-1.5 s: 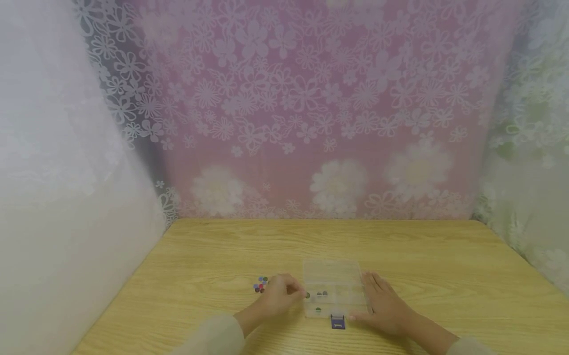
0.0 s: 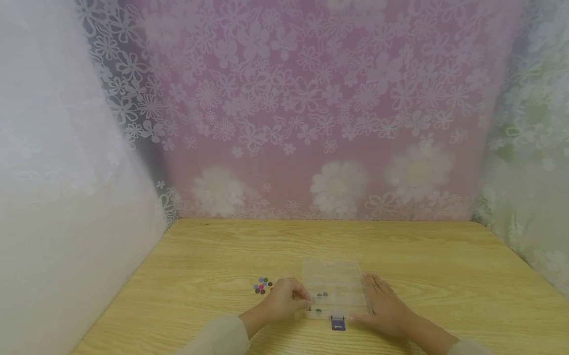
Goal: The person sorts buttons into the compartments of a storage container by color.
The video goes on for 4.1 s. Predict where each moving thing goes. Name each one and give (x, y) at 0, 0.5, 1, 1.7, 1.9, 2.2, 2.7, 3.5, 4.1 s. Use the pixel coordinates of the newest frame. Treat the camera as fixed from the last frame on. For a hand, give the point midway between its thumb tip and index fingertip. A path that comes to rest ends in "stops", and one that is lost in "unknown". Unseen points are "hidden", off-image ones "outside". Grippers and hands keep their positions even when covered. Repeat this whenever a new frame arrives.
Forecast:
left hand: (317, 303) (308, 292) (291, 285) (275, 274) stops

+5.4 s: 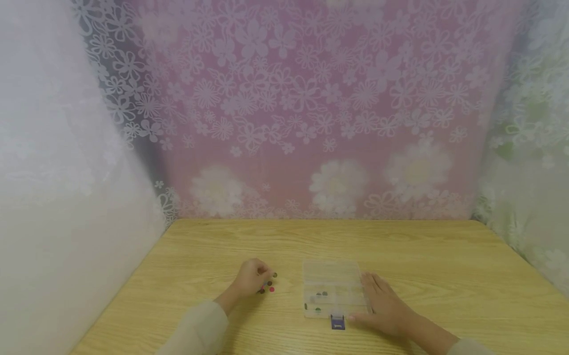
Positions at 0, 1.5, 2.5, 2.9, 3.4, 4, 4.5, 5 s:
dark green button: (275, 275) (293, 284) (306, 289) (313, 293) (320, 297) (325, 305) (325, 309) (325, 310)
left hand: (279, 274) (297, 283) (310, 289) (316, 293) (323, 296) (328, 305) (329, 305) (321, 294)

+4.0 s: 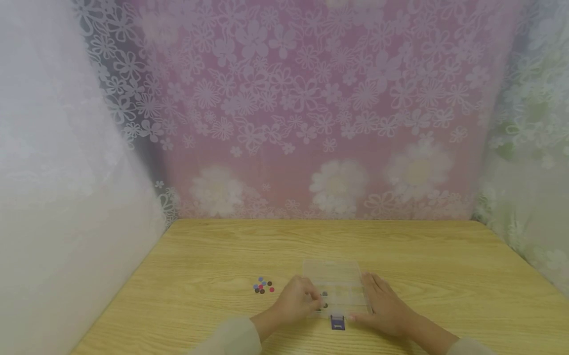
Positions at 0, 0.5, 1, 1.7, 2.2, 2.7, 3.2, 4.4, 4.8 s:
left hand: (328, 305) (329, 305) (321, 294) (304, 289) (295, 286) (278, 279) (267, 276) (262, 284) (262, 285)

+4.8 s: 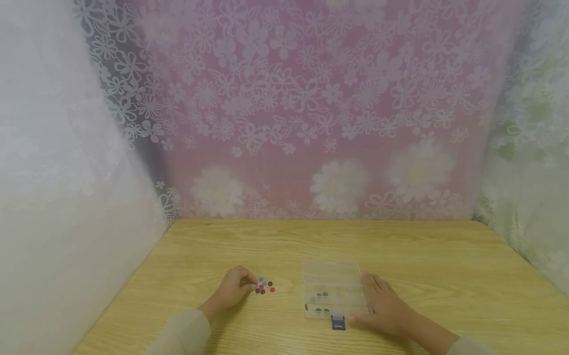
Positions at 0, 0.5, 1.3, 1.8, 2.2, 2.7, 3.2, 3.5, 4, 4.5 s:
light blue button: (256, 287) (256, 287) (253, 283) (257, 280) (261, 281) (268, 282) (276, 284) (284, 285) (296, 287) (306, 289)
left hand: (263, 286) (263, 286) (259, 283) (262, 280) (266, 280) (274, 281) (283, 282) (289, 284) (302, 286) (311, 287)

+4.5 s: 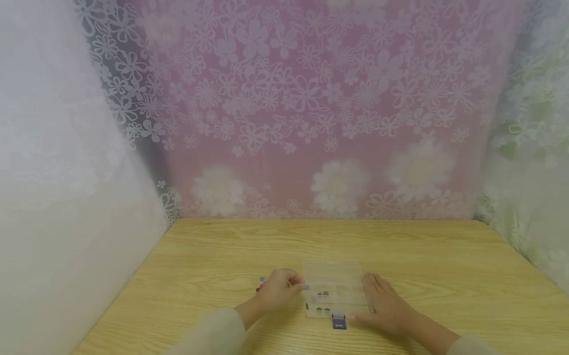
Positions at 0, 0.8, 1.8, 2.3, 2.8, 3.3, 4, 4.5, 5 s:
light blue button: (307, 288) (330, 293) (352, 300) (354, 304) (354, 305) (350, 308) stops
left hand: (312, 286) (336, 292) (355, 298) (357, 304) (357, 304) (356, 302) (340, 291) (328, 288) (316, 286)

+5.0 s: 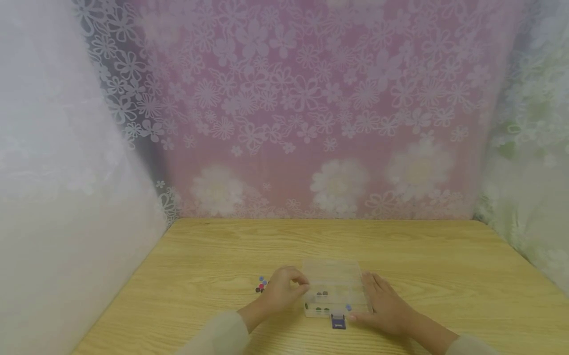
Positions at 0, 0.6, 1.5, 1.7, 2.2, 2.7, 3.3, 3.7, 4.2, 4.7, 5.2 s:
left hand: (315, 286) (300, 283) (281, 273) (277, 272) (271, 272) (269, 276) (268, 278) (267, 276) (267, 275) (268, 273) (275, 273)

